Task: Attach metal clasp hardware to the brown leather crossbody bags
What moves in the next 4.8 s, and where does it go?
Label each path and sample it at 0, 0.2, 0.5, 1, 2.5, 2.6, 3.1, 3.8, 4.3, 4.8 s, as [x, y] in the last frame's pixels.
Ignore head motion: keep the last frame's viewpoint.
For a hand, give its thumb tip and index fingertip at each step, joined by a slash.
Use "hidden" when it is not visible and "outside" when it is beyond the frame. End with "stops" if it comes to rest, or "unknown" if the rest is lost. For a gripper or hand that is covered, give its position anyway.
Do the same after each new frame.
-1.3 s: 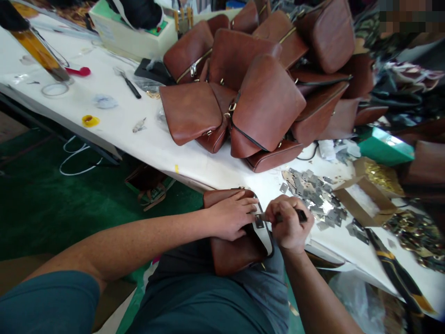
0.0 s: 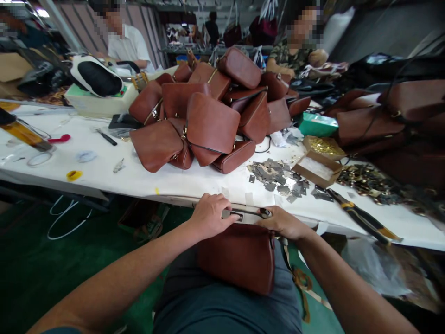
brown leather crossbody bag: [236, 252] [248, 244] [251, 231] [255, 231] [256, 242] [255, 240] [254, 240] [254, 237] [238, 236] [249, 256]
tape-wrapped metal hand tool: [256, 212] [251, 206] [249, 201] [282, 188] [255, 206] [260, 206] [266, 205] [272, 176] [257, 190] [257, 190]
white tape strip: hidden [307, 257] [307, 257] [307, 257] [307, 257] [307, 257] [307, 257] [307, 257] [307, 257] [307, 240]
left hand: [236, 219]/[229, 211] [237, 227]/[231, 211] [235, 227]/[230, 219] [241, 224]/[234, 212] [241, 223]/[236, 215] [242, 219]/[237, 212] [243, 218]/[237, 212] [239, 220]/[231, 214] [233, 220]/[239, 216] [244, 230]/[259, 234]
right hand: [253, 226]/[254, 226] [253, 215]/[256, 215] [248, 206]/[252, 206] [258, 170]/[261, 181] [252, 191]/[253, 195] [260, 187]/[260, 197] [259, 190]/[257, 206] [260, 171]/[262, 186] [301, 208]/[299, 208] [330, 230]/[325, 234]

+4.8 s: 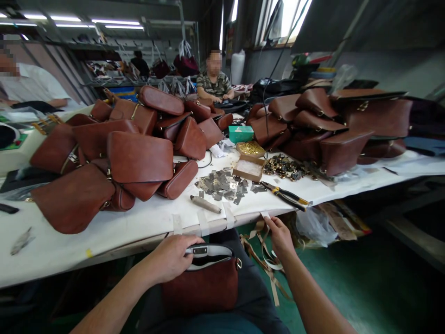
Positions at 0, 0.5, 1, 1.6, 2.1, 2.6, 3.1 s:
white tape strip: [267, 227] [269, 239] [248, 252] [249, 255] [253, 253] [258, 250] [267, 250]
left hand: [191, 254]/[207, 250] [194, 253]/[205, 245] [195, 261]/[201, 243] [201, 256]/[200, 245] [203, 251]/[202, 243] [204, 250]/[203, 244] [207, 251]/[207, 253]
right hand: [264, 217]/[265, 220] [260, 221]/[262, 223] [205, 248]/[210, 251] [205, 246]/[213, 252] [206, 245]/[214, 252] [209, 248]/[219, 255] [213, 256]/[218, 263]

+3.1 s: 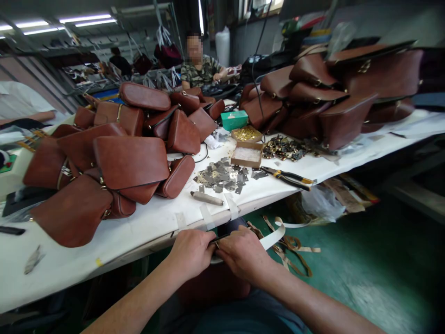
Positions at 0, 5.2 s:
white tape strip: [274, 237] [271, 218]
left hand: [214, 245]/[214, 246] [206, 228]/[208, 219]
right hand: [220, 249]/[226, 255] [254, 167]/[257, 165]

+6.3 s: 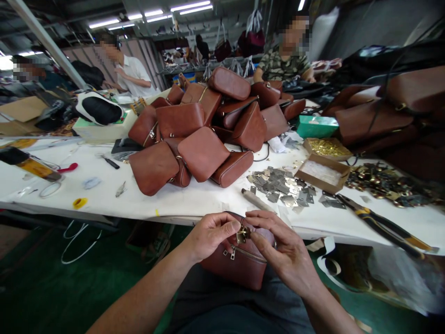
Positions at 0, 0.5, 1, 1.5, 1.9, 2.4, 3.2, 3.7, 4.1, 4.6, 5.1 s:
brown leather crossbody bag: [236, 258] [234, 251] [242, 251] [235, 254] [234, 257] [232, 258] [229, 259] [229, 261] [230, 261] [230, 262] [233, 259]
gold metal clasp: [243, 234] [255, 236] [255, 250] [263, 241] [254, 237] [248, 236] [246, 246] stops
left hand: [242, 224]/[241, 233] [234, 218]/[234, 217] [250, 242]/[252, 246] [248, 231]/[251, 217] [241, 227]/[242, 225] [239, 227]/[237, 228] [235, 242]/[248, 242] [237, 248]/[237, 244] [238, 249]/[237, 244] [238, 244]/[238, 244] [239, 249]/[241, 244]
right hand: [249, 232]/[243, 222] [258, 237]/[257, 240] [257, 252]/[258, 255] [264, 245]/[263, 249] [256, 238]/[255, 241] [249, 238]/[248, 240] [249, 244]/[248, 251] [247, 246]/[248, 253] [247, 245]/[248, 250] [246, 241]/[247, 248] [254, 247]/[254, 234]

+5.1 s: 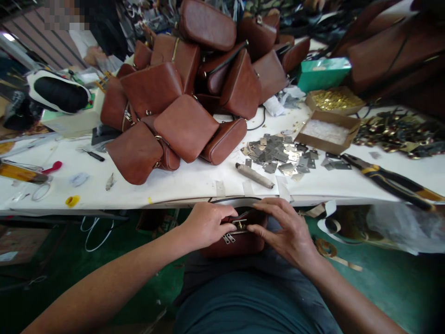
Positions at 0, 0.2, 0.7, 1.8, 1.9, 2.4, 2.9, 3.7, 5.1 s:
brown leather crossbody bag: [233, 234] [233, 236] [229, 238] [200, 247] [209, 251] [208, 228] [208, 227] [207, 230] [206, 231]
gold metal clasp: [240, 223] [235, 233] [230, 236] hidden hidden hidden hidden hidden hidden
left hand: [235, 227]/[236, 222] [230, 231]/[234, 229] [223, 237]/[226, 236] [237, 318]/[228, 256] [222, 271]/[216, 251] [224, 239]/[219, 242] [229, 222]/[218, 221] [219, 216]/[222, 202] [218, 219]/[219, 205]
right hand: [248, 224]/[248, 210] [243, 233]/[241, 223] [237, 236]/[234, 227] [222, 234]/[219, 224] [227, 225]/[225, 216] [233, 211]/[234, 210] [231, 199]/[234, 205] [235, 201]/[236, 206] [289, 157]/[293, 157]

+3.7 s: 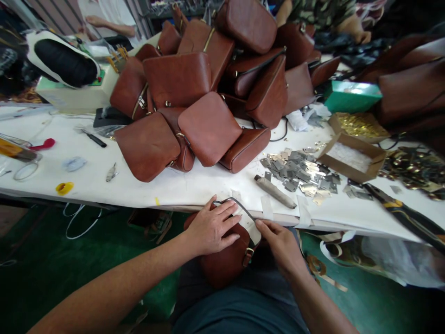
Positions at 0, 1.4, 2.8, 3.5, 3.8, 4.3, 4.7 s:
small metal backing plate: hidden [317, 181] [245, 220] stops
right hand: [258, 220]/[256, 223] [321, 180]/[322, 180] [247, 223]/[244, 221] [248, 226]/[243, 221] [247, 225]/[242, 221] [248, 225]/[244, 219] [248, 225]/[250, 224]

